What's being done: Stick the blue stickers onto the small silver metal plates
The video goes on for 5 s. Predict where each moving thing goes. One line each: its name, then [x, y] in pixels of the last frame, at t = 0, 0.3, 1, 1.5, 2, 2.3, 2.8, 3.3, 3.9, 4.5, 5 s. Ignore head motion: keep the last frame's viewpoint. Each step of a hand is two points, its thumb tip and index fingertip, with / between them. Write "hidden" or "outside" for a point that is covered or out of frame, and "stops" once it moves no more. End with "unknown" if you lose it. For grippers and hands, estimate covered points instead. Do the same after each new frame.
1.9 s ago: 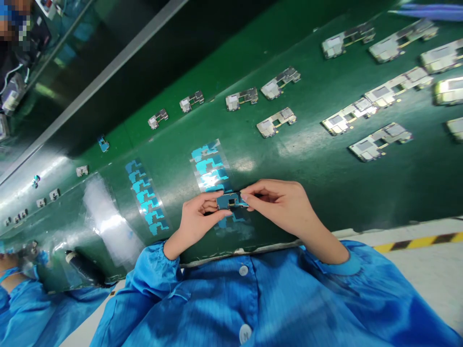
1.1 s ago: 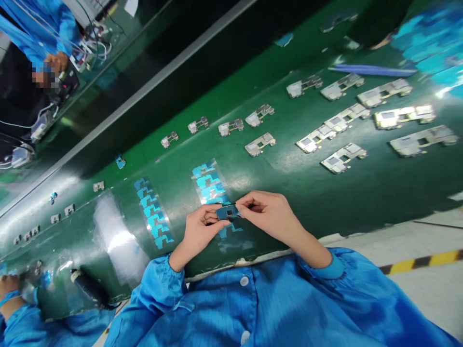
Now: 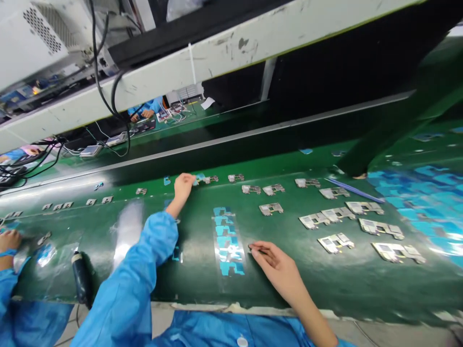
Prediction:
metal plate with blue sticker: [199, 179] [203, 177] [212, 170] stops
small silver metal plate: [211, 179] [211, 179] [211, 179] [211, 179] [211, 179] [229, 176] [237, 236] [232, 239] [237, 236] [243, 234] [245, 235]
clear sheet of blue stickers: [228, 246] [228, 246] [222, 237] [230, 237] [228, 231] stops
blue sticker: [231, 268] [231, 268] [231, 268] [236, 265] [264, 254] [290, 244] [256, 239] [240, 249] [238, 247] stops
left hand: [199, 179]/[196, 183] [211, 191]/[210, 187] [235, 273]/[235, 254] [233, 269]/[237, 259] [225, 201]/[226, 205] [228, 179]/[226, 175] [235, 252]/[230, 237] [233, 255]/[234, 241] [233, 253]/[233, 239] stops
right hand: [254, 253]/[253, 249] [251, 260]/[246, 250] [244, 264]/[239, 258] [246, 264]/[239, 260] [275, 263]/[276, 263] [295, 254]/[300, 255] [267, 247]/[268, 246] [249, 249]/[250, 250] [247, 245]/[247, 248] [249, 242]/[247, 246] [249, 241]/[246, 245]

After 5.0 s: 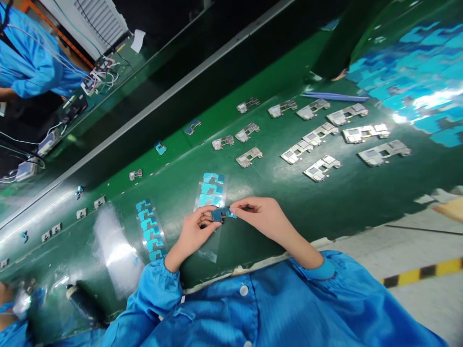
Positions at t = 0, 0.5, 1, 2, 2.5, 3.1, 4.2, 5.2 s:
small silver metal plate: [223, 214] [223, 219] [168, 166] [133, 162] stops
small silver metal plate: [247, 105] [247, 105] [247, 105] [189, 205] [204, 206] [211, 209] [221, 214] [218, 214]
clear sheet of blue stickers: [211, 202] [211, 202] [211, 202] [202, 220] [203, 218] [209, 231] [207, 218] [207, 218]
blue sticker: [223, 214] [223, 215] [175, 166] hidden hidden hidden hidden hidden
blue sticker: [206, 228] [206, 228] [206, 228] [206, 228] [210, 225] [211, 248] [209, 214] [209, 213]
left hand: [221, 224]/[216, 210] [222, 227]/[215, 210] [170, 163]/[168, 165] [184, 209]/[180, 205] [200, 216]/[204, 210] [205, 218]/[209, 209] [213, 224]/[210, 208] [214, 223]/[209, 208]
right hand: [233, 208]/[232, 212] [233, 212]/[232, 207] [273, 148]/[267, 135] [217, 229]/[219, 202] [220, 227]/[213, 219] [232, 247]/[215, 246] [218, 212]/[223, 212] [216, 210]/[221, 212]

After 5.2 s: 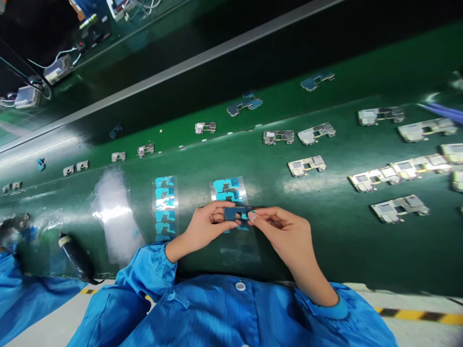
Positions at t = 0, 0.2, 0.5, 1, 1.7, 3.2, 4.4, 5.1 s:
small silver metal plate: [238, 214] [236, 214] [235, 212] [234, 213] [236, 213] [227, 209] [218, 169] [232, 112]
clear sheet of blue stickers: [233, 220] [233, 220] [233, 220] [233, 220] [233, 220] [233, 220] [233, 220] [241, 236]
blue sticker: [237, 214] [237, 214] [238, 213] [238, 213] [237, 214] [240, 212] [234, 176] hidden
left hand: [239, 227]/[234, 206] [239, 228]/[234, 206] [238, 226]/[233, 204] [238, 226]/[232, 205] [238, 226]/[233, 204] [238, 226]/[229, 205] [224, 168]/[222, 171] [229, 231]/[225, 220]
right hand: [249, 214]/[251, 217] [250, 214]/[251, 216] [251, 214]/[251, 216] [250, 214]/[250, 217] [250, 215]/[252, 217] [250, 212]/[249, 214] [266, 217]/[264, 208] [245, 229]/[240, 222]

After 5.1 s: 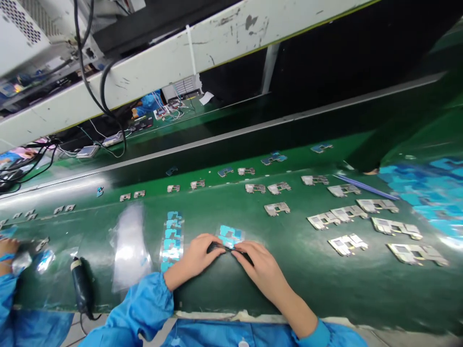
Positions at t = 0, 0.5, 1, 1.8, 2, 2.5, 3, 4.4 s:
small silver metal plate: [246, 171] [246, 171] [256, 165] hidden hidden hidden hidden hidden
small silver metal plate: [198, 184] [198, 184] [198, 184] [198, 184] [198, 184] [220, 179] [218, 175] [230, 195]
small silver metal plate: [173, 188] [173, 188] [173, 188] [173, 188] [173, 188] [173, 188] hidden [202, 182]
blue sticker: [229, 249] [266, 246] [283, 265] [274, 252] [277, 252] [273, 251] [270, 253] [269, 252]
left hand: [225, 254]/[223, 247] [236, 262]/[233, 248] [255, 170]/[253, 166] [293, 167]/[289, 158] [274, 169]/[273, 158] [214, 183]/[215, 174] [218, 182]/[217, 176] [200, 188]/[196, 183]
right hand: [238, 253]/[234, 248] [270, 258]/[271, 254] [297, 280]/[294, 275] [287, 260]/[284, 262] [290, 262]/[288, 263] [288, 259]/[288, 258] [285, 259]/[282, 256] [280, 261]/[280, 258]

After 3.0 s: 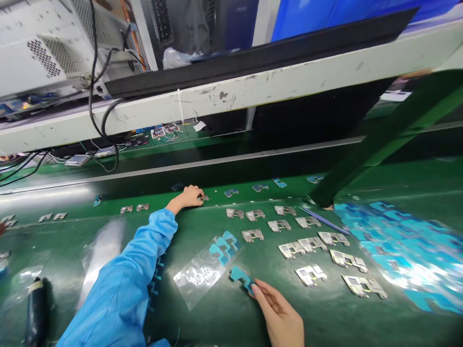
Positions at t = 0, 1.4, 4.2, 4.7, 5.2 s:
small silver metal plate: [203, 198] [212, 218] stops
small silver metal plate: hidden [187, 204] [191, 217] stops
small silver metal plate: [127, 209] [127, 209] [143, 205] [131, 184] [166, 245]
blue sticker: [242, 280] [242, 279] hidden hidden [226, 257]
left hand: [203, 204]/[203, 198] [185, 208]/[182, 203] [151, 210]/[150, 207] [140, 188]/[137, 183] [190, 263]/[188, 249]

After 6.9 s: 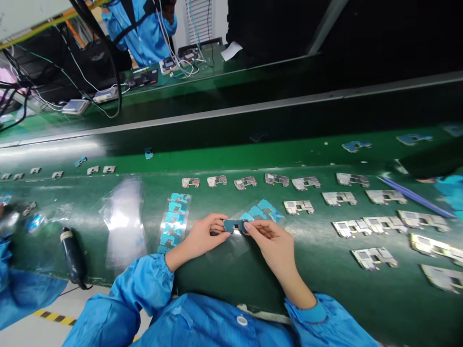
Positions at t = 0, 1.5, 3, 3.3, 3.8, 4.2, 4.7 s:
small silver metal plate: [237, 227] [243, 228] [247, 245] [212, 175] [225, 154] stops
clear sheet of blue stickers: [245, 231] [245, 231] [245, 231] [232, 236] [237, 240] stops
blue sticker: [237, 227] [233, 226] [231, 230] [208, 169] hidden hidden hidden
left hand: [230, 236]/[228, 219] [229, 234]/[227, 221] [232, 225]/[224, 219] [206, 169]/[203, 170] [236, 199]/[240, 183] [237, 227]/[237, 224] [236, 229]/[239, 221]
right hand: [246, 225]/[248, 226] [245, 224]/[247, 230] [247, 223]/[245, 221] [242, 234]/[252, 215] [249, 230]/[256, 209] [246, 235]/[243, 223] [246, 234]/[244, 224]

